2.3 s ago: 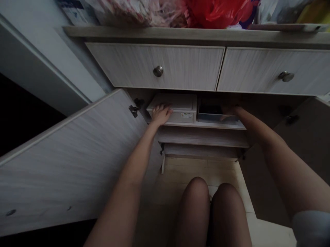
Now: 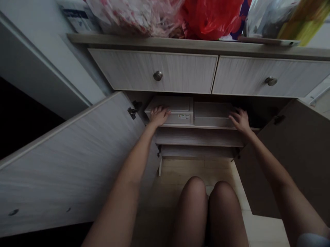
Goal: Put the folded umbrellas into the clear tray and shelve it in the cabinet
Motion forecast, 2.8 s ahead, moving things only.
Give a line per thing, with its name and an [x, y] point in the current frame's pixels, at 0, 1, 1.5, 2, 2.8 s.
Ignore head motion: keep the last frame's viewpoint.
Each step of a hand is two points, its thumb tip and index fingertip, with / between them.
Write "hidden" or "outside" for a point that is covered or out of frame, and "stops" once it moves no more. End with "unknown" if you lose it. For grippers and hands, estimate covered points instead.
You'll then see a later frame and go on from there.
left wooden cabinet door: [76, 167] [76, 167] [79, 172] [145, 157] [171, 132]
right wooden cabinet door: [286, 161] [286, 161] [286, 163] [285, 166] [250, 140]
left hand: [168, 112]/[168, 108] [119, 176]/[103, 156] outside/[9, 187] [133, 192]/[133, 186] [201, 132]/[200, 133]

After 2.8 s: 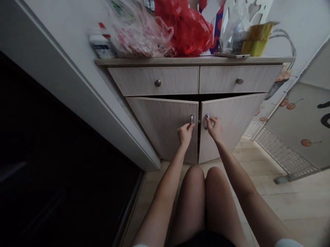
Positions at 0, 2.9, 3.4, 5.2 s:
left wooden cabinet door: [169, 128] [167, 127] [167, 125] [106, 157]
left hand: [193, 125]/[193, 126] [185, 113]/[190, 128] [196, 114]/[197, 118] [112, 177]/[123, 159]
right hand: [208, 117]/[206, 120] [212, 111]/[209, 124] [203, 112]/[200, 118] unknown

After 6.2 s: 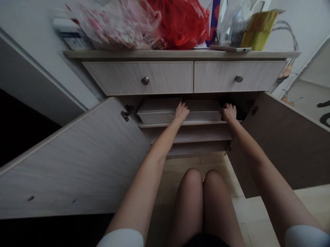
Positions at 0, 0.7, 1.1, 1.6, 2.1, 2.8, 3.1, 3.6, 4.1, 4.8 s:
clear plastic tray: [203, 111] [206, 151] [202, 160] stops
navy folded umbrella: [226, 111] [226, 111] [226, 111] [226, 111] [223, 109] [210, 137] [203, 151] stops
left hand: [186, 112]/[190, 114] [180, 163]/[183, 164] [179, 175]/[180, 175] [178, 162]/[181, 159] [176, 163]/[183, 162] [176, 162]/[181, 159] [177, 163]/[180, 159] [178, 163]/[181, 160] stops
right hand: [222, 112]/[221, 112] [235, 161]/[233, 162] [231, 169]/[229, 171] [228, 153]/[226, 145] [221, 117]/[225, 114] [225, 140]/[223, 134] [217, 152]/[213, 147] [212, 152]/[209, 147] [228, 117]/[231, 114] [230, 117]/[232, 115]

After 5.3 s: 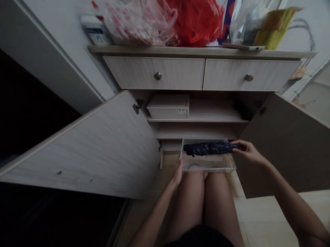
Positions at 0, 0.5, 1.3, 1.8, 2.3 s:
dark patterned folded umbrella: [212, 148] [206, 153] [206, 154] [206, 154] hidden
dark patterned folded umbrella: [243, 110] [243, 110] [241, 108] [237, 112] [213, 150]
right hand: [232, 148]/[229, 144] [223, 154]/[221, 150] [242, 118]/[245, 112] [240, 117]/[242, 115] [235, 148]/[231, 145]

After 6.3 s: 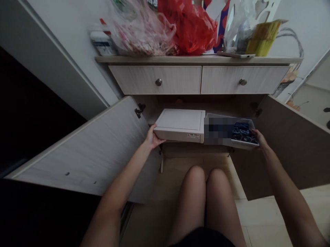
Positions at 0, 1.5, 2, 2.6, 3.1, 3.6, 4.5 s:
white plastic drawer box: [180, 126] [201, 126] [203, 119] [202, 115] [202, 113] [200, 109] [199, 106]
left hand: [156, 126]/[162, 127] [176, 127]/[178, 129] [181, 120]/[184, 123] [189, 121]/[182, 116] [196, 126]/[190, 117] [196, 119]/[190, 109] [194, 113]/[190, 104]

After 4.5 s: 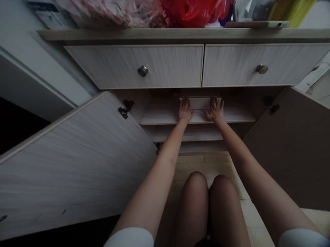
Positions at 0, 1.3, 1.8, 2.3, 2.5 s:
left wooden cabinet door: [71, 168] [71, 168] [83, 168] [147, 139] [155, 132]
right wooden cabinet door: [290, 151] [290, 151] [283, 151] [271, 150] [256, 144]

